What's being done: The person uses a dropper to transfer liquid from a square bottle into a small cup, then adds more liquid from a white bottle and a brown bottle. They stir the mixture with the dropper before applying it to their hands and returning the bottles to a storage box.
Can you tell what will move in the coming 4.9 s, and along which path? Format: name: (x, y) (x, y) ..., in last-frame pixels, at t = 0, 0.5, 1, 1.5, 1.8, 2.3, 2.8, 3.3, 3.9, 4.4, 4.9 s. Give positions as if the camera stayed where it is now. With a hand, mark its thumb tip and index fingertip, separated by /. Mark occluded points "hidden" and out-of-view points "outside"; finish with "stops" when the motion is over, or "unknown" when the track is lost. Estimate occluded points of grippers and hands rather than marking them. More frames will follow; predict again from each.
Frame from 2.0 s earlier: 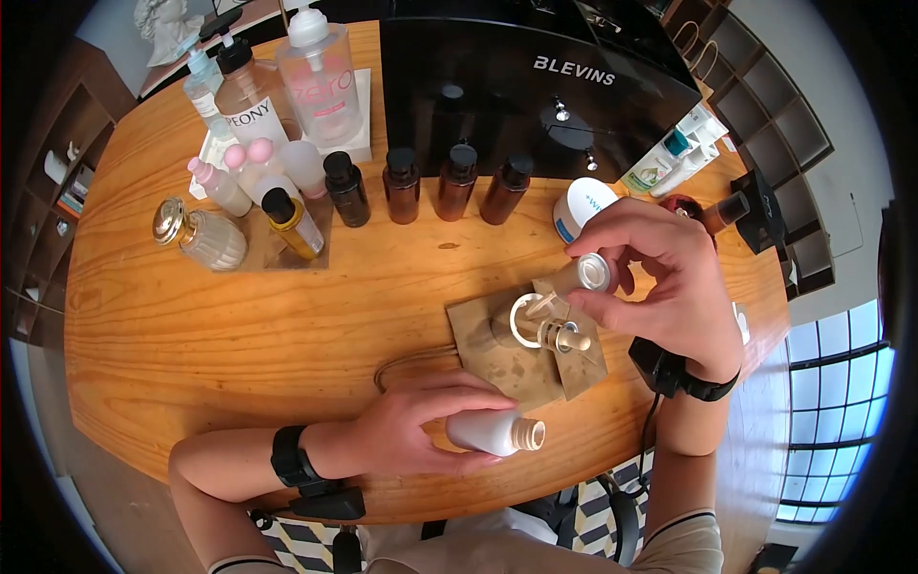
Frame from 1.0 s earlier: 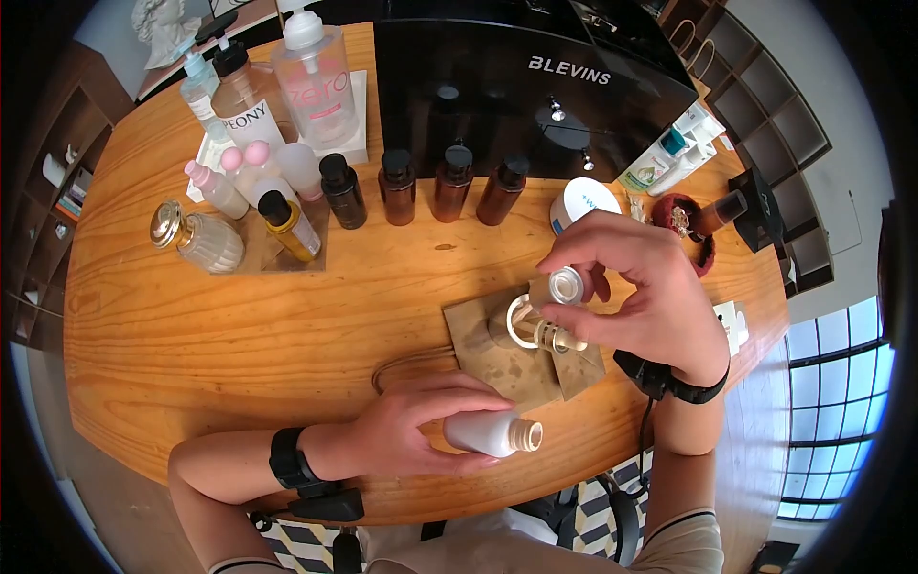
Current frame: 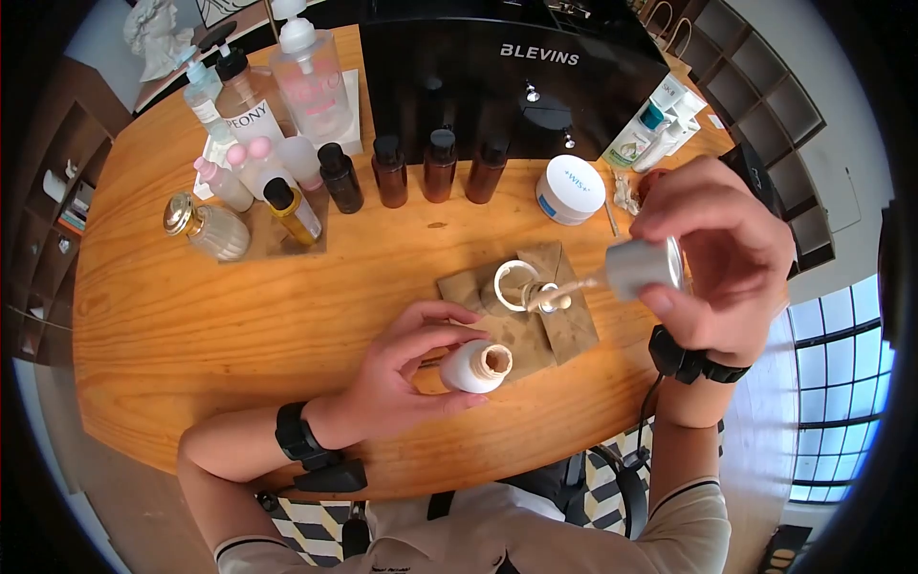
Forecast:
silver cap with applicator wand: (640, 268) (575, 326) (580, 352) (623, 276) (588, 208) (545, 235) (548, 237) (551, 235) (551, 232) (542, 236) (535, 242)
left hand: (478, 401)/(484, 334) (475, 400)/(480, 334) (480, 399)/(484, 336) (478, 396)/(482, 335) (478, 400)/(485, 340) (478, 404)/(488, 344) (480, 406)/(490, 345) (478, 411)/(490, 350) stops
right hand: (636, 308)/(646, 220) (571, 368)/(572, 304) (578, 384)/(576, 327) (619, 313)/(619, 244) (588, 220)/(582, 175) (543, 252)/(535, 219) (549, 257)/(537, 222) (555, 251)/(542, 218) (550, 249)/(540, 214) (541, 245)/(533, 214) (523, 248)/(531, 227)

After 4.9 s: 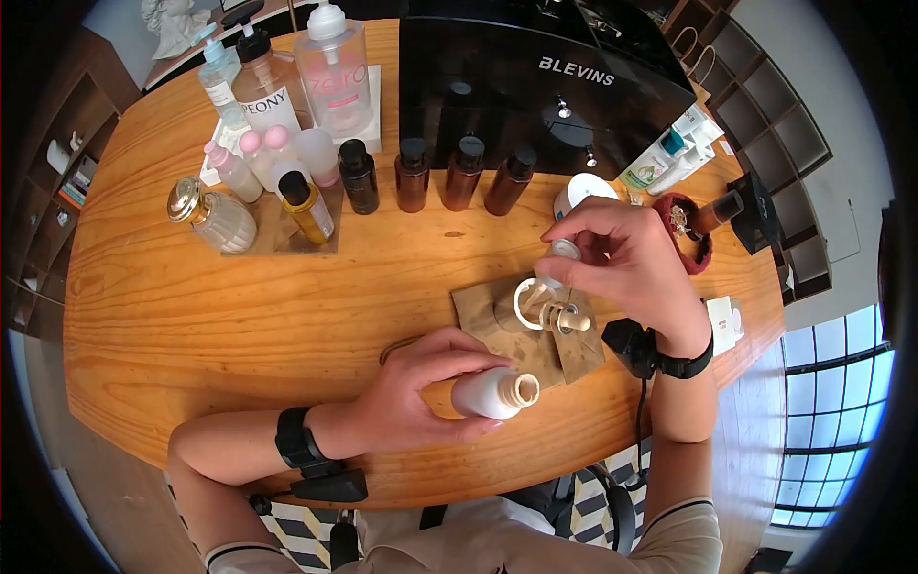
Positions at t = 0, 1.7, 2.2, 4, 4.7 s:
silver cap with applicator wand: (559, 261) (573, 268) (575, 261) (571, 277) (582, 287)
right hand: (548, 267)/(557, 246) (565, 285)/(567, 251) (568, 280)/(569, 247) (558, 290)/(575, 262) (575, 304)/(584, 273)

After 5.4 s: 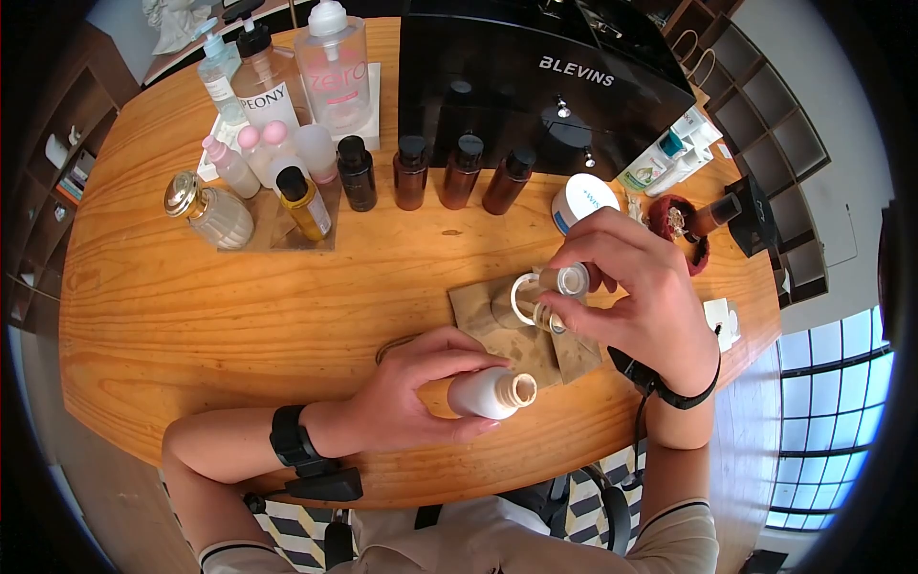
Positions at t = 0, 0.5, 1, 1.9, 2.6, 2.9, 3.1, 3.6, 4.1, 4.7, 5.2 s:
silver cap with applicator wand: (565, 281) (565, 284) (562, 286) (582, 287) (574, 292) (574, 294) (573, 291) (572, 289) (563, 292) (575, 283) (593, 279)
right hand: (552, 296)/(565, 268) (562, 300)/(562, 272) (579, 303)/(568, 281) (596, 307)/(585, 275) (594, 310)/(574, 285) (596, 309)/(577, 284) (594, 305)/(577, 278) (590, 306)/(573, 278) (569, 324)/(567, 279) (579, 314)/(581, 272) (594, 306)/(599, 260)

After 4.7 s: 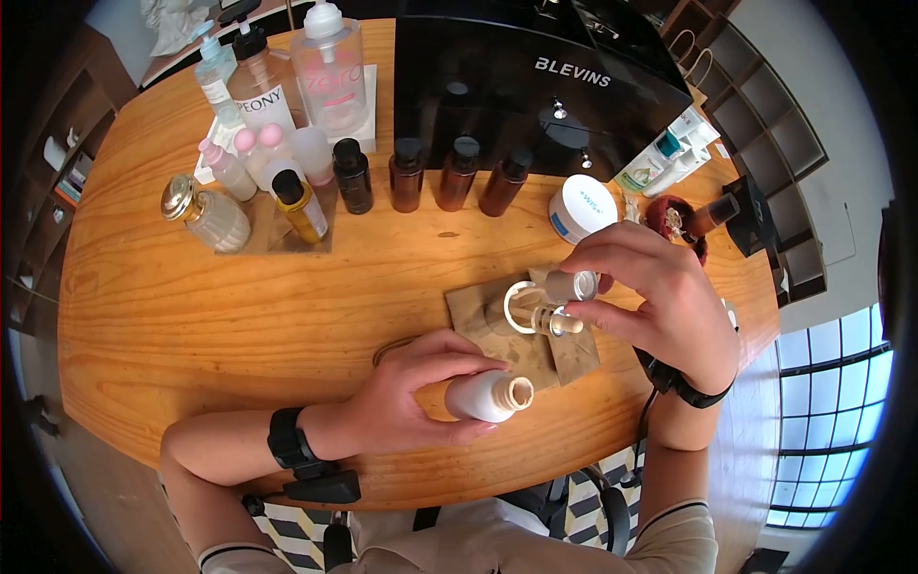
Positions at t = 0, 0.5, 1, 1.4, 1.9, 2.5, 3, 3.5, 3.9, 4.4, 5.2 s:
silver cap with applicator wand: (571, 286) (590, 281) (572, 292) (577, 281) (577, 280) (606, 282) (635, 355) (610, 384) (607, 397) (636, 361) (586, 284)
left hand: (488, 430)/(504, 369) (484, 426)/(499, 367) (480, 429)/(495, 367) (481, 427)/(497, 366) (484, 428)/(498, 367) (483, 426)/(498, 368) (485, 425)/(499, 366) (485, 423)/(494, 364) (483, 420)/(488, 361) (484, 421)/(487, 360) (486, 427)/(491, 369)
right hand: (575, 316)/(578, 274) (591, 308)/(596, 262) (576, 314)/(583, 283) (579, 307)/(591, 277) (577, 306)/(593, 274) (605, 302)/(618, 270) (636, 396)/(644, 328) (613, 407)/(622, 367) (607, 423)/(620, 377) (637, 380)/(646, 328) (597, 305)/(591, 266)

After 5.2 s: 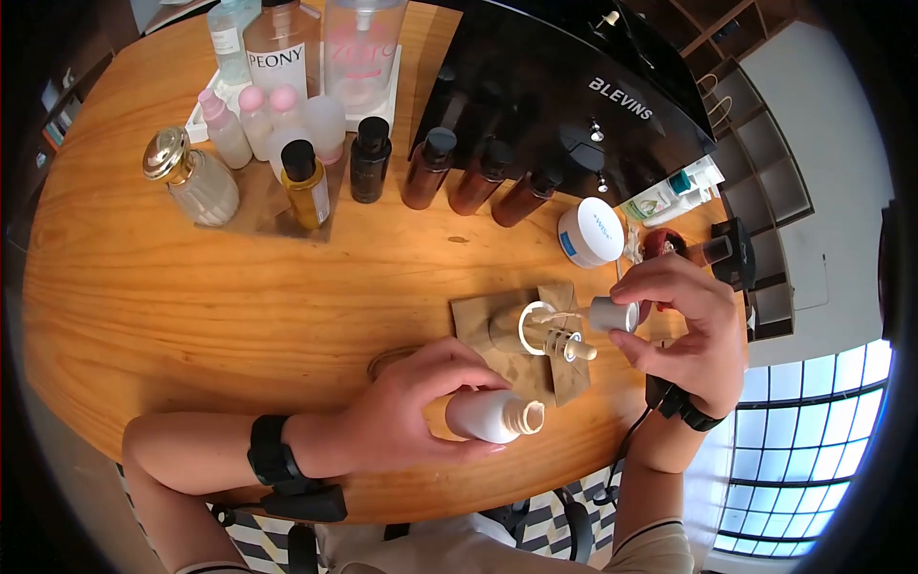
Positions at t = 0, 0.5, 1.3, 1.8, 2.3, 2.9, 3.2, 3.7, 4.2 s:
silver cap with applicator wand: (612, 314) (605, 329) (615, 325) (598, 322) (613, 323) (618, 325) (608, 323) (616, 327) (622, 330)
right hand: (618, 336)/(623, 298) (617, 350)/(610, 327) (634, 359)/(624, 334) (615, 351)/(608, 327) (628, 351)/(624, 327) (630, 354)/(629, 330) (628, 351)/(619, 327) (643, 357)/(628, 335) (645, 365)/(634, 344)

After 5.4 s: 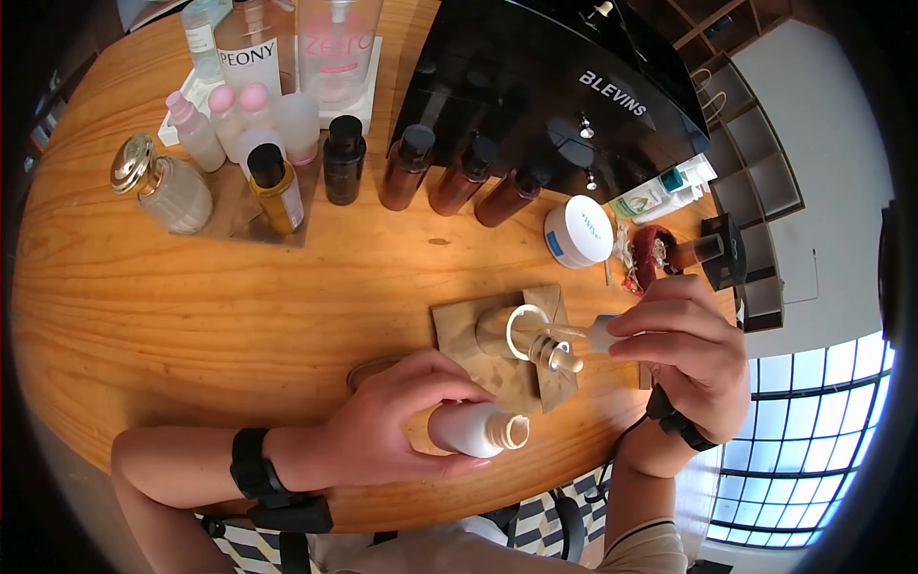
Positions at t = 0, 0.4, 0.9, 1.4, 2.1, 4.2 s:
silver cap with applicator wand: (608, 333) (592, 322) (599, 317) (594, 321) (600, 321) (561, 316)
right hand: (633, 367)/(614, 344) (608, 351)/(592, 322) (603, 345)/(601, 307) (613, 345)/(600, 326) (626, 361)/(605, 335) (560, 329)/(572, 296)

